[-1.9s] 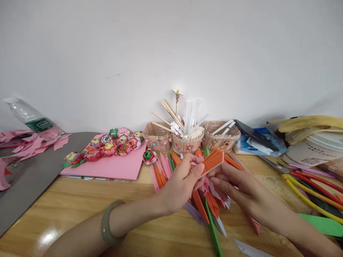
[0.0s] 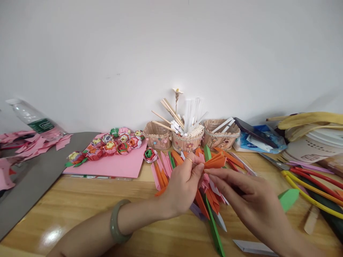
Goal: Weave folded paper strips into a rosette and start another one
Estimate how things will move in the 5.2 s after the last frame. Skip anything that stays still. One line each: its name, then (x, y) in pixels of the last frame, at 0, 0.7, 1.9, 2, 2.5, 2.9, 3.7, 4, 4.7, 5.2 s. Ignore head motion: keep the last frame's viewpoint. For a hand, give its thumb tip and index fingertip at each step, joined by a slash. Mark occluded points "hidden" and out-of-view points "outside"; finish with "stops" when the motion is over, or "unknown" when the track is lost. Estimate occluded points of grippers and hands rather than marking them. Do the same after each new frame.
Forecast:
bundle of orange folded paper strips (rosette): (206, 166) (206, 166) (210, 167) (209, 166) (209, 163) (210, 167) (208, 168) (206, 168) (206, 172) (204, 174)
green folded paper strip: (287, 200) (296, 208) hidden hidden (281, 246) hidden hidden hidden hidden hidden
left hand: (203, 163)/(204, 171) (204, 159)/(200, 168) (209, 163)/(205, 172) (210, 159)/(207, 171) (211, 163)/(215, 164) (215, 168)/(213, 165) (209, 163)/(204, 177) (214, 167)/(204, 179) (209, 167)/(212, 180) (210, 170)/(205, 178)
right hand: (213, 178)/(202, 176) (217, 184)/(204, 181) (213, 179)/(208, 182) (215, 176)/(209, 177) (215, 172)/(212, 171) (220, 174)/(216, 179) (222, 187)/(214, 182) (223, 186)/(211, 183) (223, 180)/(216, 174) (223, 181)/(211, 178)

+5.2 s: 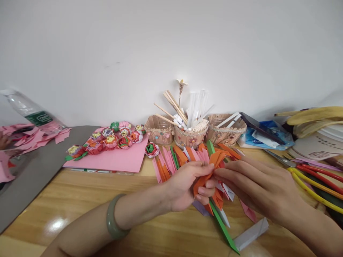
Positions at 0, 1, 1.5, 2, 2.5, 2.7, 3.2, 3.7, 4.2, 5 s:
bundle of orange folded paper strips (rosette): (210, 170) (212, 172) (234, 179) (221, 163) (233, 180) (226, 169) (219, 171) (218, 175) (219, 165) (219, 175)
green folded paper strip: hidden hidden (281, 226) (259, 192) (268, 204) stops
left hand: (216, 166)/(211, 174) (212, 169)/(220, 179) (216, 165)/(233, 170) (227, 171)/(223, 169) (224, 172)/(231, 172) (214, 161)/(221, 165) (220, 163)/(225, 165) (215, 165)/(218, 177) (226, 174)/(222, 169) (219, 171)/(224, 174)
right hand: (231, 178)/(218, 174) (231, 180)/(223, 175) (233, 169)/(234, 180) (232, 171)/(232, 177) (236, 170)/(236, 180) (234, 169)/(234, 176) (232, 172)/(229, 177) (226, 174)/(231, 188) (231, 171)/(229, 178) (226, 175)/(230, 185)

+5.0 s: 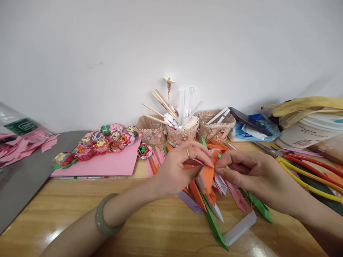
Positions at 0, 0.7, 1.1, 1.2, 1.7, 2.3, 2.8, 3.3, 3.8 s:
bundle of orange folded paper strips (rosette): (208, 171) (211, 170) (215, 159) (210, 168) (207, 172) (208, 165) stops
left hand: (208, 167)/(213, 169) (206, 166)/(210, 175) (212, 164)/(210, 161) (210, 163)/(210, 165) (204, 165)/(210, 178) (211, 167)/(209, 162) (212, 168)/(207, 150) (203, 161)/(207, 160) (218, 169)/(212, 166)
right hand: (215, 170)/(220, 180) (215, 169)/(220, 178) (216, 170)/(220, 176) (215, 170)/(219, 177) (212, 170)/(218, 179) (215, 165)/(217, 173) (214, 167)/(219, 178) (216, 170)/(220, 176) (220, 160)/(230, 178)

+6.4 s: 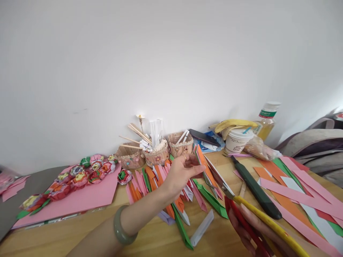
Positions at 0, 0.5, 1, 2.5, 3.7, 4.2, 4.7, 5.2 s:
bundle of orange folded paper strips (rosette): (205, 167) (211, 168) (196, 169) (151, 199) (154, 200) (153, 203) stops
left hand: (211, 167)/(202, 163) (216, 166)/(208, 164) (200, 169)/(198, 165) (155, 207)/(153, 185) (156, 234)/(155, 179) (148, 232)/(155, 181) (149, 214)/(153, 203) (145, 206)/(151, 207)

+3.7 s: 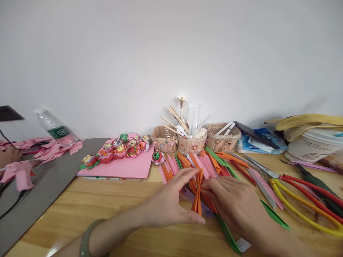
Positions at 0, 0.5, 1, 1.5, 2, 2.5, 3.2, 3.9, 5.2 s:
bundle of orange folded paper strips (rosette): (198, 190) (198, 194) (196, 194) (197, 193) (195, 188) (198, 193) (191, 178) (189, 180) (184, 181)
left hand: (208, 229)/(199, 168) (197, 223)/(202, 171) (193, 203)/(196, 193) (189, 194)/(194, 196) (191, 189)/(194, 192) (191, 191)/(196, 196) (180, 177)/(184, 175) (187, 204)/(189, 178) (180, 183)/(185, 183)
right hand: (206, 190)/(205, 196) (206, 192)/(207, 200) (203, 194)/(203, 202) (205, 193)/(204, 200) (199, 193)/(198, 191) (207, 194)/(200, 199) (202, 184)/(200, 188) (198, 183)/(193, 183) (191, 189)/(187, 192)

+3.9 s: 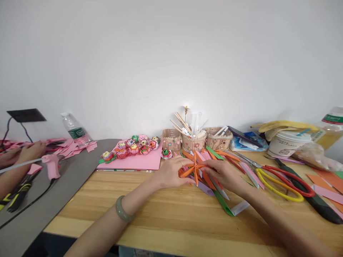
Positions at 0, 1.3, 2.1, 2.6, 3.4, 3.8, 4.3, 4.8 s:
left hand: (194, 182)/(195, 165) (189, 168)/(193, 168) (188, 168)/(190, 168) (187, 168)/(188, 165) (189, 168)/(191, 164) (190, 173)/(192, 164) (189, 172)/(190, 171) (187, 162)/(192, 162)
right hand: (202, 168)/(198, 169) (197, 171)/(194, 175) (197, 171)/(195, 174) (195, 174)/(193, 171) (197, 170)/(196, 163) (201, 167)/(199, 167) (201, 173)/(196, 173) (197, 176)/(193, 167)

